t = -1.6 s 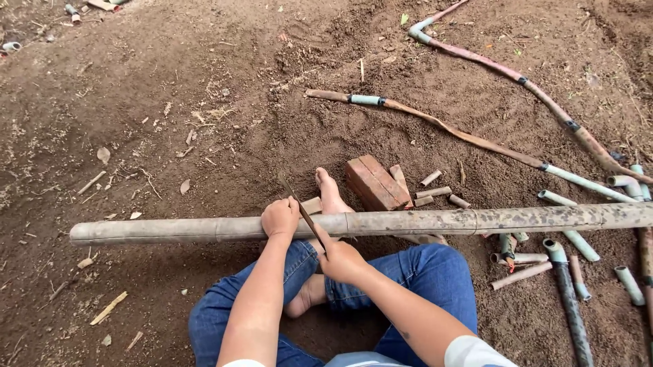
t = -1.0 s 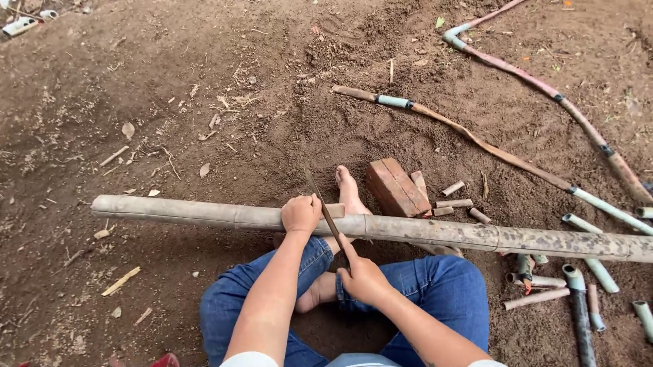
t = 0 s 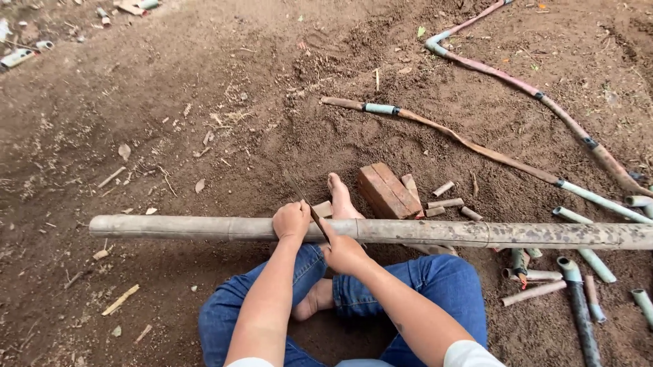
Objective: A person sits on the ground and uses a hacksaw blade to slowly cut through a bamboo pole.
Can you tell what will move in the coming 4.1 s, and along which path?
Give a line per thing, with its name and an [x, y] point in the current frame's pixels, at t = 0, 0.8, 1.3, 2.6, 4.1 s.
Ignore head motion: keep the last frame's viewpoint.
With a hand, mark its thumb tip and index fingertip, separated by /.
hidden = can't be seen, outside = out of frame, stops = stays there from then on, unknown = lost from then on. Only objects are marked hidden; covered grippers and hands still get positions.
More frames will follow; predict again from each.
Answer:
dark hacksaw blade: [314, 216] [313, 215] [316, 220] [320, 230] [317, 219]
right hand: [324, 248]/[323, 220] [325, 253]/[325, 227] [331, 239]/[327, 241] [337, 256]/[327, 272] [332, 241]/[324, 258]

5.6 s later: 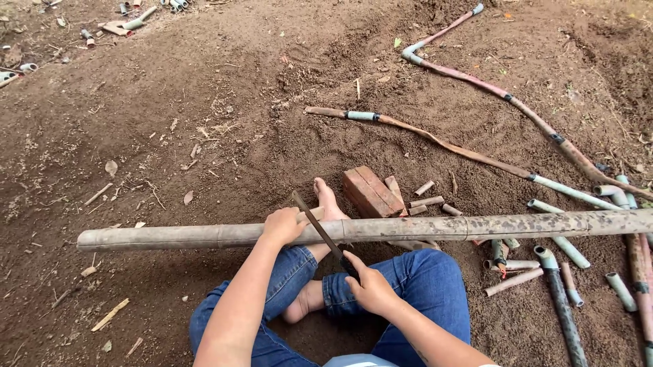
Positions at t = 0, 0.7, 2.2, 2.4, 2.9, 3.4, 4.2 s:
dark hacksaw blade: [323, 233] [330, 234] [333, 235] [331, 234] [325, 221] [324, 225] [318, 217]
left hand: [303, 222]/[294, 224] [307, 221]/[306, 221] stops
right hand: [350, 282]/[347, 252] [361, 286]/[355, 255] [358, 285]/[353, 256] [361, 284]/[355, 253] [353, 258]/[345, 235] [349, 260]/[342, 240] [335, 245]/[329, 225]

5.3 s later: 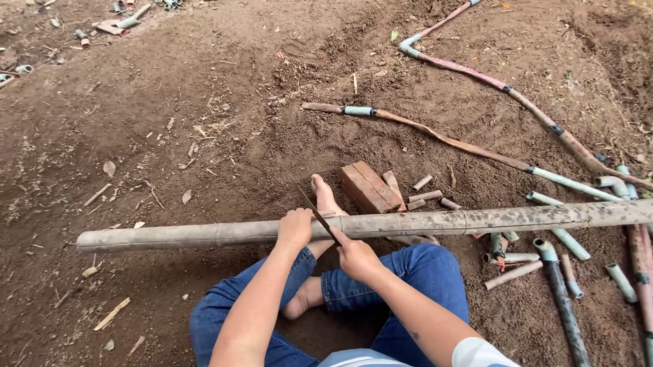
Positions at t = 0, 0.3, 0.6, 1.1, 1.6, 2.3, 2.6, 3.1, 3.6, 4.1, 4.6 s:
dark hacksaw blade: [319, 218] [319, 220] [321, 218] [321, 220] [319, 221] [319, 223] [316, 223] [314, 220] [316, 223] [316, 223] [320, 234]
left hand: [307, 217]/[308, 219] [312, 211]/[304, 218] [312, 206]/[305, 216] [310, 205]/[304, 216] [311, 204]/[305, 215] [307, 204]/[303, 217] stops
right hand: [342, 247]/[333, 229] [340, 252]/[333, 232] [344, 249]/[337, 230] [342, 253]/[336, 232] [338, 255]/[333, 234] [340, 261]/[334, 235] [339, 266]/[334, 237] [334, 248]/[327, 229] [339, 260]/[331, 235] [339, 266]/[335, 238] [350, 281]/[343, 250]

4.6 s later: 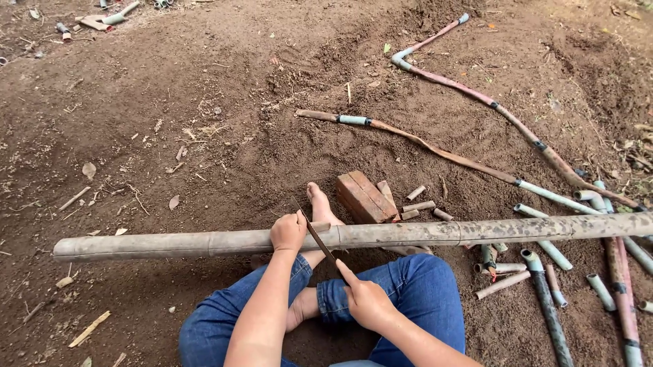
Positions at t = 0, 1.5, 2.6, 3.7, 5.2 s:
dark hacksaw blade: [319, 243] [314, 240] [316, 230] [327, 236] [323, 218]
left hand: [300, 210]/[298, 225] [295, 213]/[292, 226] [296, 218]/[292, 220] [307, 223]/[302, 223] [314, 229]/[315, 229]
right hand: [349, 291]/[343, 259] [344, 282]/[331, 253] [345, 272]/[339, 248] [356, 281]/[348, 252] [342, 250]/[335, 227]

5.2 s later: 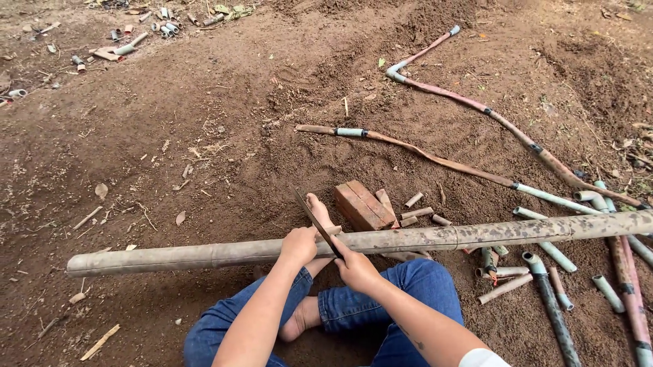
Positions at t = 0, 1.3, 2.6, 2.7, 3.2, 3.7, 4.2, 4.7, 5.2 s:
dark hacksaw blade: [320, 228] [318, 236] [308, 238] [309, 241] [315, 250] [310, 241] [310, 242] [310, 244] [317, 250]
left hand: [314, 240]/[314, 240] [308, 235]/[307, 240] [298, 231]/[294, 239] stops
right hand: [340, 259]/[333, 236] [341, 279]/[336, 250] [336, 285]/[331, 255] [335, 286]/[329, 257] [339, 289]/[333, 260] [331, 272]/[323, 251] [329, 270]/[322, 249] [335, 277]/[329, 256] [349, 289]/[341, 268]

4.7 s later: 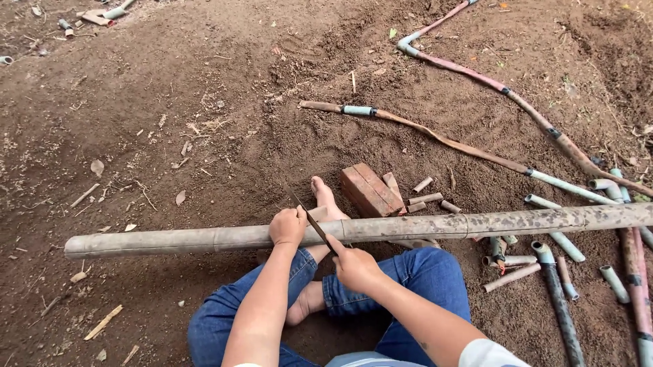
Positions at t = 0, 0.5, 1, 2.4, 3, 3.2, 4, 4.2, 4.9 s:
dark hacksaw blade: [313, 223] [320, 230] [323, 238] [314, 225] [318, 232] [313, 229] [318, 237] [319, 232] [310, 222]
right hand: [338, 257]/[332, 236] [351, 269]/[344, 248] [353, 277]/[345, 251] [334, 253]/[326, 233] [345, 279]/[340, 248] [339, 271]/[333, 241] [348, 283]/[341, 251] [345, 273]/[338, 245] [327, 246]/[320, 226]

